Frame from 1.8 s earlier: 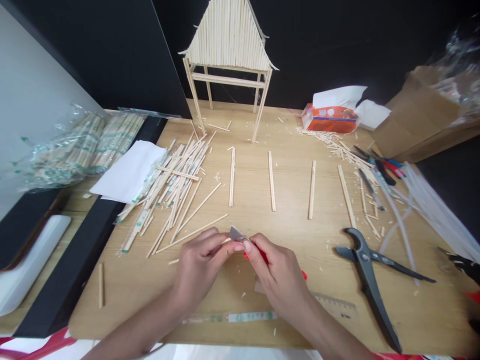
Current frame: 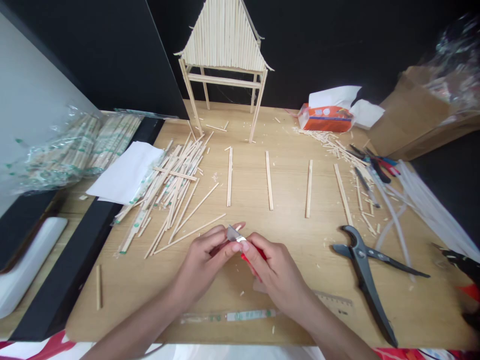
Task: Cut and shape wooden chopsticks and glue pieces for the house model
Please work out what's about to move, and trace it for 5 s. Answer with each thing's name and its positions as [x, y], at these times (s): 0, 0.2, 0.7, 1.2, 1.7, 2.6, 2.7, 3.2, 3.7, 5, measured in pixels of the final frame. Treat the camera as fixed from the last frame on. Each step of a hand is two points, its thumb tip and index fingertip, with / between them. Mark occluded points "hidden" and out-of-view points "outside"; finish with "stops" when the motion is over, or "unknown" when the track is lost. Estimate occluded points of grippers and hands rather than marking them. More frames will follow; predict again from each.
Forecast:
red utility knife: [250, 259] [249, 258] [253, 256] [259, 254] [255, 259] [274, 250] [272, 244] [277, 243] [279, 247] [270, 245]
bare wooden chopstick: [221, 243] [222, 244] [222, 246] [221, 244] [222, 246] [224, 240] [226, 242] [223, 238] [217, 225] [228, 253]
left hand: [239, 244]/[245, 245] [240, 244]/[248, 244] [241, 246]/[245, 251] [236, 243]/[229, 258] [239, 245]/[244, 248] [239, 239]/[243, 224] [240, 242]/[248, 226] [236, 242]/[232, 211] [219, 225]/[227, 216] [232, 230]/[235, 211]
right hand: [246, 244]/[252, 265] [245, 243]/[251, 265] [246, 244]/[251, 264] [246, 245]/[251, 261] [247, 244]/[254, 266] [266, 224]/[263, 236] [253, 232]/[255, 233] [255, 234]/[258, 236] [264, 227]/[267, 231] [257, 236]/[255, 230]

